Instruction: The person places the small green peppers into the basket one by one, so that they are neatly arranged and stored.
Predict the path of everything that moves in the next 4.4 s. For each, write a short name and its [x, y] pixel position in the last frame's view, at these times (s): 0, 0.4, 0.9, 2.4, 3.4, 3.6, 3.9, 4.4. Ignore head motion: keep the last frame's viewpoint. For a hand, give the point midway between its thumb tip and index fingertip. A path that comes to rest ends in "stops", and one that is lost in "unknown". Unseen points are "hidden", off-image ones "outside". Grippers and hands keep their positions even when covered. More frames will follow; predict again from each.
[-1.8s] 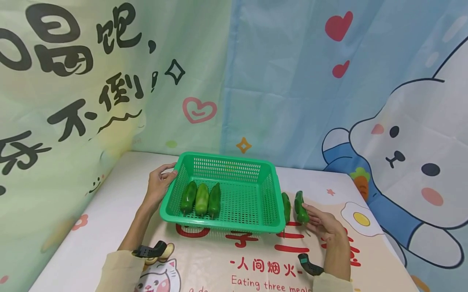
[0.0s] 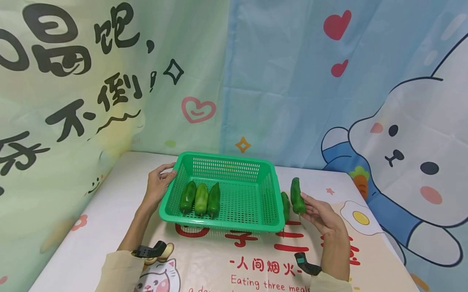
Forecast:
dark green pepper: [297, 197] [295, 194] [291, 192] [262, 185] [246, 188] [243, 188] [238, 191] [233, 193]
right hand: [303, 195] [302, 192] [298, 190] [269, 185] [252, 187] [249, 188] [245, 189] [239, 191]

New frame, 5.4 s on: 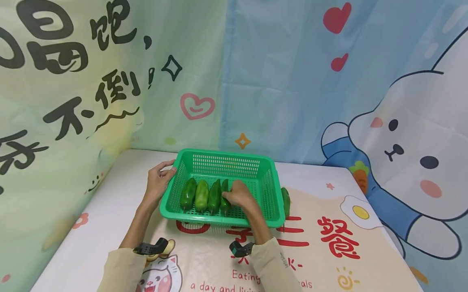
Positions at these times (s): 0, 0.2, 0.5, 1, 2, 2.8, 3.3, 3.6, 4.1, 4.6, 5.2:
right hand: [233, 194] [233, 195] [233, 196] [236, 195] [244, 193] [263, 183] [282, 183] [297, 185] [304, 196] [301, 203] [292, 201]

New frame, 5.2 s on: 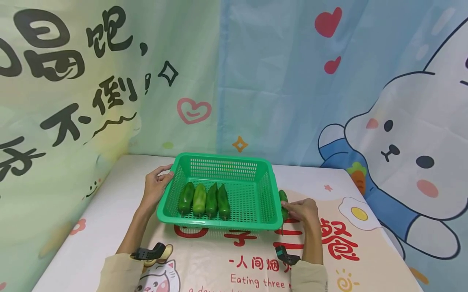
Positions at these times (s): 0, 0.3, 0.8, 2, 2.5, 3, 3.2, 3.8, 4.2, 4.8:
long-stemmed green pepper: [284, 204] [284, 204] [284, 203] [286, 204] [287, 202] [289, 199] [289, 197] [289, 195] [290, 193] [286, 188]
right hand: [290, 204] [290, 204] [289, 203] [292, 202] [293, 200] [295, 196] [295, 195] [294, 193] [295, 190] [292, 185]

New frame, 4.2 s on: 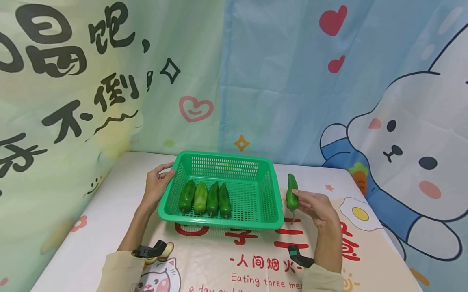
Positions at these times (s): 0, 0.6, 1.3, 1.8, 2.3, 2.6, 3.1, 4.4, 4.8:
long-stemmed green pepper: [292, 192] [288, 188] [278, 185] [269, 183] [263, 183] [259, 183] [250, 187] [237, 197] [236, 199]
right hand: [296, 190] [293, 185] [284, 184] [276, 181] [270, 181] [265, 181] [257, 184] [245, 193] [244, 191]

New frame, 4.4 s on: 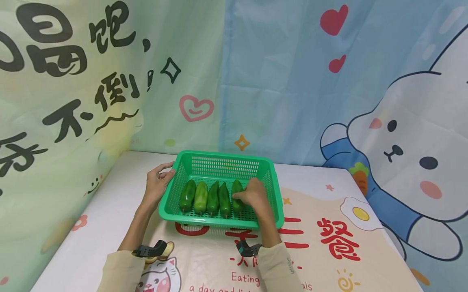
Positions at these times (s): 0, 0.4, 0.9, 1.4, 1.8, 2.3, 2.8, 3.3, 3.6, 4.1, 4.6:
right hand: [245, 193] [244, 190] [241, 195] [242, 195] [244, 194] [250, 193] [258, 188] [271, 182] [280, 182] [292, 186] [293, 198]

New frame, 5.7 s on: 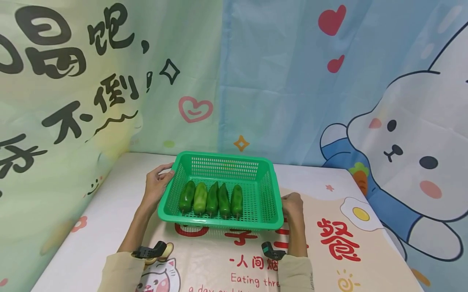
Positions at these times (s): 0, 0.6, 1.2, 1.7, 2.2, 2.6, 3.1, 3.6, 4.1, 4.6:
plump light green pepper: hidden hidden hidden hidden [283, 202] [285, 201] [287, 200] [288, 199] [290, 197] [291, 196]

